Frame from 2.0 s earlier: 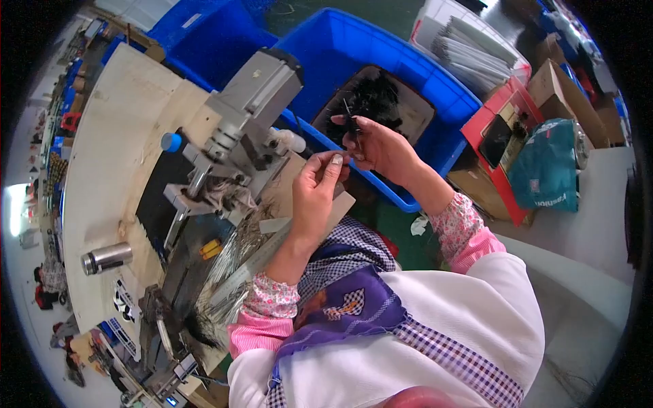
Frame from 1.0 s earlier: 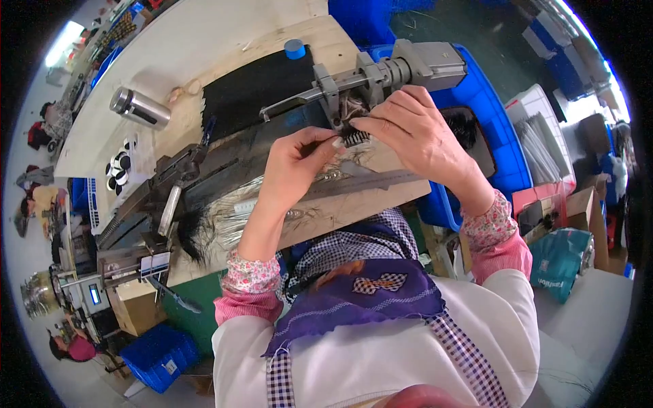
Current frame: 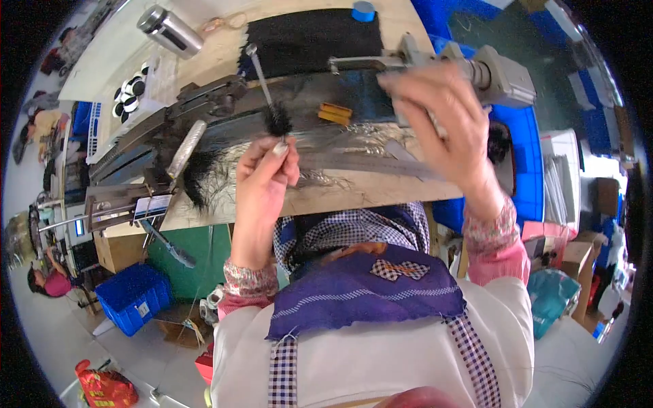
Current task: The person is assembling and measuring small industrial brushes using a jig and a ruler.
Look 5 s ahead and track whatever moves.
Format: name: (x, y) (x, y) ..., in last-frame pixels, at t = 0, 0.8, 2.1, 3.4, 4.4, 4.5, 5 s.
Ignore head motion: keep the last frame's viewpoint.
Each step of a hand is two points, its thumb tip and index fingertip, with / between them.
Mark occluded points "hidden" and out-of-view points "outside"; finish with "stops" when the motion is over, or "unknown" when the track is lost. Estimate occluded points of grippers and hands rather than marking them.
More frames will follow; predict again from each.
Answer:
black bristle brush with wire loop handle: (276, 117) (268, 158) (353, 97) (399, 78) (386, 82) (388, 82) (366, 73)
short dark metal blade: hidden hidden (459, 178) (392, 112) (346, 88) (343, 85) (387, 105)
left hand: (278, 147)/(283, 139) (276, 181)/(284, 174) (352, 131)/(356, 122) (381, 111)/(388, 103) (374, 119)/(365, 119) (371, 116)/(365, 116) (353, 102)/(365, 100)
right hand: (400, 100)/(391, 81) (327, 155)/(311, 135) (446, 180)/(447, 180) (410, 122)/(407, 109) (356, 103)/(384, 62) (357, 92)/(385, 55) (400, 101)/(396, 69)

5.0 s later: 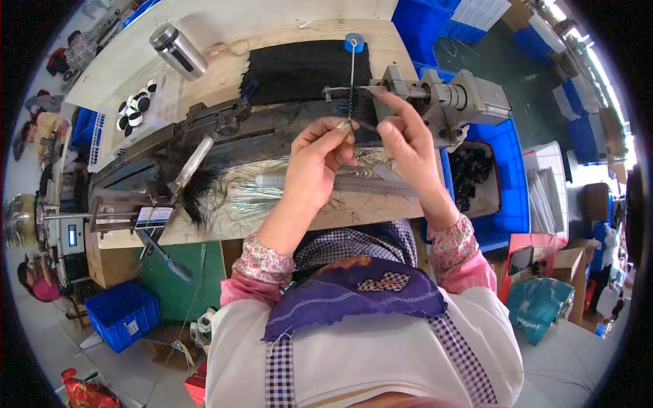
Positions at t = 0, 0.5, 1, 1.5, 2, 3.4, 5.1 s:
black bristle brush with wire loop handle: (351, 100) (358, 112) (330, 90) (339, 97) (345, 106) (340, 98) (328, 108)
short dark metal blade: (369, 128) (365, 86) (361, 91) (340, 123) (343, 129) (337, 122) (359, 119)
left hand: (340, 126)/(350, 123) (348, 137)/(358, 135) (327, 118)/(333, 117) (331, 126)/(336, 125) (326, 131)/(330, 131) (329, 127)/(334, 126) (314, 130)/(327, 132)
right hand: (380, 123)/(378, 95) (352, 97)/(349, 102) (364, 91)/(349, 80) (353, 127)/(355, 99) (355, 130)/(356, 101) (348, 127)/(355, 94) (366, 119)/(353, 103)

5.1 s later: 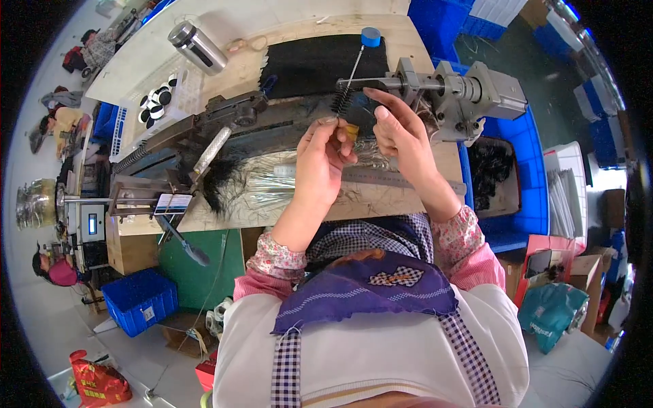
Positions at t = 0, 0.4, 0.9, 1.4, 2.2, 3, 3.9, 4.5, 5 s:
black bristle brush with wire loop handle: (343, 100) (363, 110) (351, 99) (348, 99) (360, 105) (334, 98) (342, 99) (347, 99) (340, 98)
short dark metal blade: (373, 110) (378, 86) (388, 98) (354, 122) hidden (387, 110) (371, 121) stops
left hand: (329, 121)/(342, 124) (352, 129)/(354, 127) (343, 124)/(348, 122) (341, 123)/(346, 121) (353, 138)/(346, 138) (330, 124)/(336, 121) (340, 127)/(345, 122) (345, 126)/(348, 126) (339, 125)/(343, 121)
right hand: (379, 110)/(368, 95) (369, 93)/(362, 101) (392, 89)/(372, 83) (364, 125)/(365, 99) (340, 121)/(355, 88) (397, 115)/(390, 104) (388, 130)/(375, 113) (380, 129)/(365, 127) (380, 125)/(359, 127)

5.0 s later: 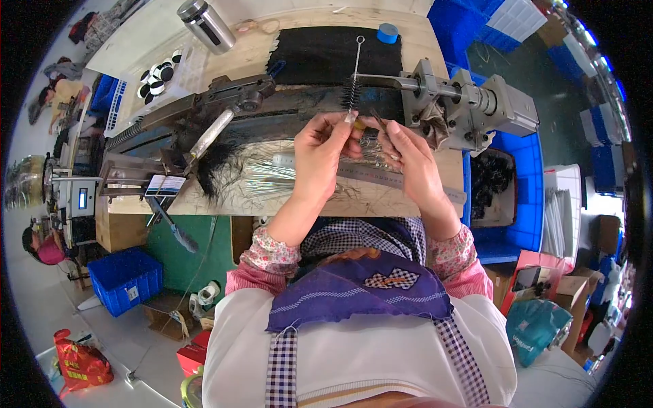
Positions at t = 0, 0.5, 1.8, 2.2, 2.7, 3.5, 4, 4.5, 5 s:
black bristle brush with wire loop handle: (353, 92) (364, 100) (350, 95) (348, 98) (364, 99) (357, 105) (361, 116) (300, 158) (342, 200)
short dark metal blade: (380, 120) (361, 126) (393, 106) (382, 107) (376, 94) (354, 128) (406, 138) (449, 149) (452, 133)
left hand: (349, 120)/(353, 116) (353, 129)/(355, 126) (344, 122)/(353, 121) (340, 122)/(353, 127) (353, 130)/(360, 127) (347, 137)/(341, 136) (351, 148)/(346, 146) (280, 159)/(281, 151) (315, 194)/(321, 184)
right hand: (391, 126)/(368, 124) (371, 136)/(375, 110) (400, 100)/(377, 89) (385, 115)/(370, 101) (361, 100)/(358, 108) (362, 136)/(370, 110) (352, 136)/(367, 100) (461, 158)/(466, 146) (462, 160)/(467, 134)

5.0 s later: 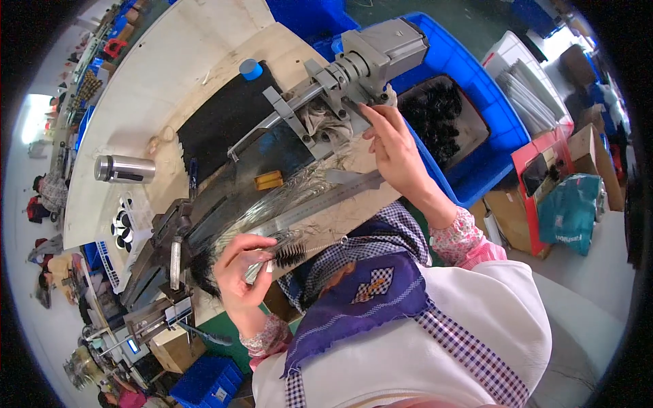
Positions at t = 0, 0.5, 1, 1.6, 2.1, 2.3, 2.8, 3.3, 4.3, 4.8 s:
black bristle brush with wire loop handle: (292, 254) (300, 305) (335, 271) (315, 245) (186, 197) (165, 194) (151, 177) (160, 157) (168, 154) (160, 151)
long steel ruler: (314, 206) (314, 206) (314, 206) (343, 181) (311, 166) (312, 136) (274, 161) (287, 152) (291, 158) (280, 161)
short dark metal blade: (357, 112) (347, 109) (333, 104) (333, 104) hidden hidden hidden hidden hidden hidden
left hand: (268, 263)/(266, 255) (287, 302)/(282, 299) (318, 250)/(339, 251) (325, 266)/(344, 245) (213, 222)/(209, 207) (185, 210)/(180, 194) (173, 189)/(169, 177) (182, 174)/(178, 163) (190, 173)/(188, 161) (186, 165)/(185, 158)
right hand: (378, 134)/(363, 108) (363, 137)/(350, 107) (336, 212)/(334, 202) (307, 199)/(308, 192) (381, 177)/(374, 167) (359, 179)/(346, 159) (319, 193)/(303, 175) (330, 190)/(315, 169) (331, 196)/(319, 174) (323, 202)/(311, 180)

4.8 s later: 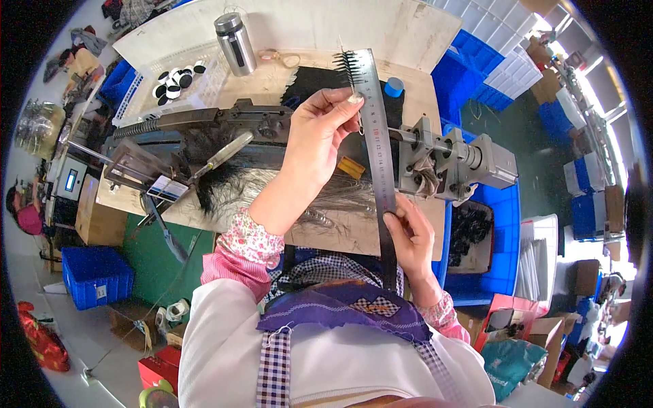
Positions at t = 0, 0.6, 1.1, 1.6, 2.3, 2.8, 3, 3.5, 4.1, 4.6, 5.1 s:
black bristle brush with wire loop handle: (348, 69) (347, 70) (344, 69) (340, 76) (343, 79) (344, 78) (340, 70) (340, 69) (341, 71) (343, 80) (343, 84)
left hand: (355, 99)/(354, 95) (354, 99)/(351, 96) (347, 100)/(346, 95) (343, 104)/(347, 96) (343, 109)/(348, 97) (345, 109)/(349, 101) (344, 101)/(347, 93) (343, 102)/(345, 91) (346, 109)/(348, 98) (349, 116)/(349, 104) (349, 119)/(349, 109)

